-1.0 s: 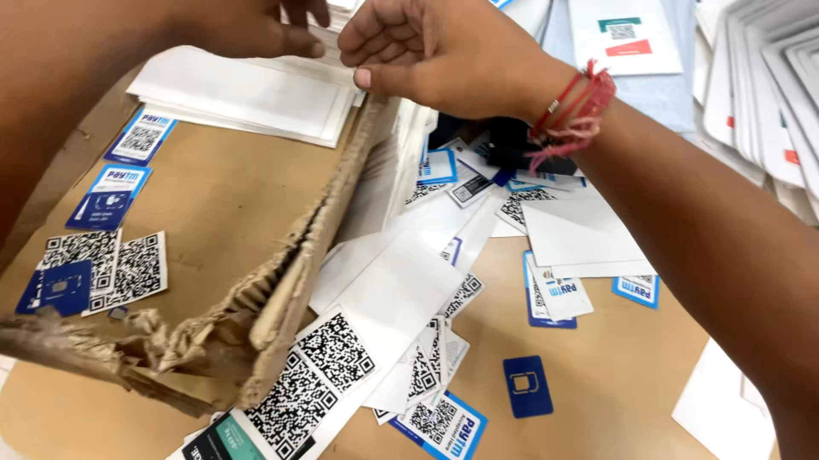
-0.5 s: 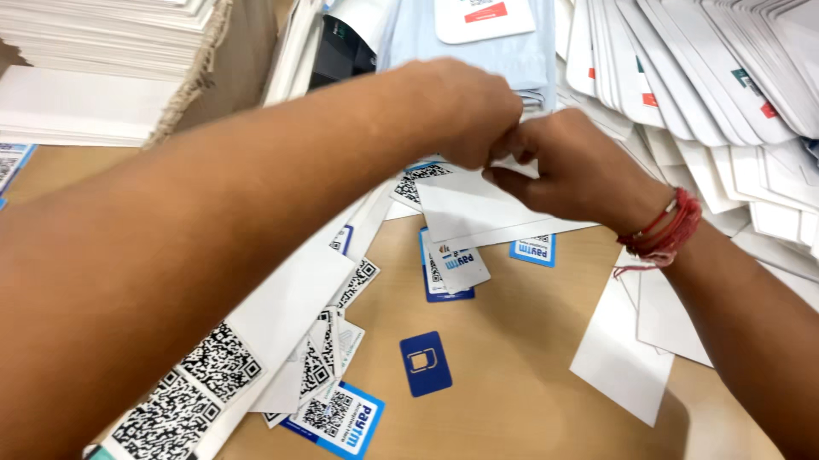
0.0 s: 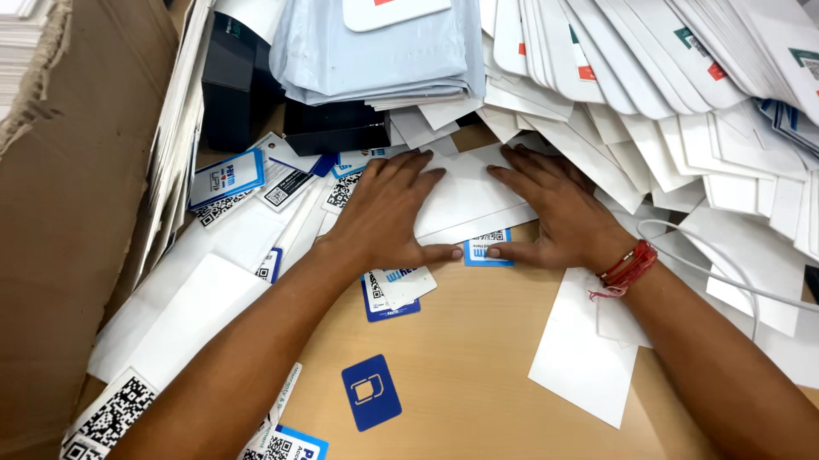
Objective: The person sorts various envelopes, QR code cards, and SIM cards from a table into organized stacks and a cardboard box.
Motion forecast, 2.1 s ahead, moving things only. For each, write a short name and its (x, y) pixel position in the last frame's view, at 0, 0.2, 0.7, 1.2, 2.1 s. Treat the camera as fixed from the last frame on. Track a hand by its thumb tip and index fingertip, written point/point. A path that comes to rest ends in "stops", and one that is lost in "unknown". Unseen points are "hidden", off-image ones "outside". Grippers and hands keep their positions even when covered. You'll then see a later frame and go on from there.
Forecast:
small stack of white envelopes: (470, 194) (471, 197) (470, 195) (468, 188) (461, 178)
left hand: (458, 257)/(439, 168) (444, 245)/(429, 176) (433, 241)/(415, 198) (432, 212)/(399, 195) (421, 186)/(393, 168)
right hand: (491, 254)/(489, 170) (486, 250)/(487, 177) (487, 275)/(481, 183) (496, 215)/(509, 192) (521, 179)/(552, 181)

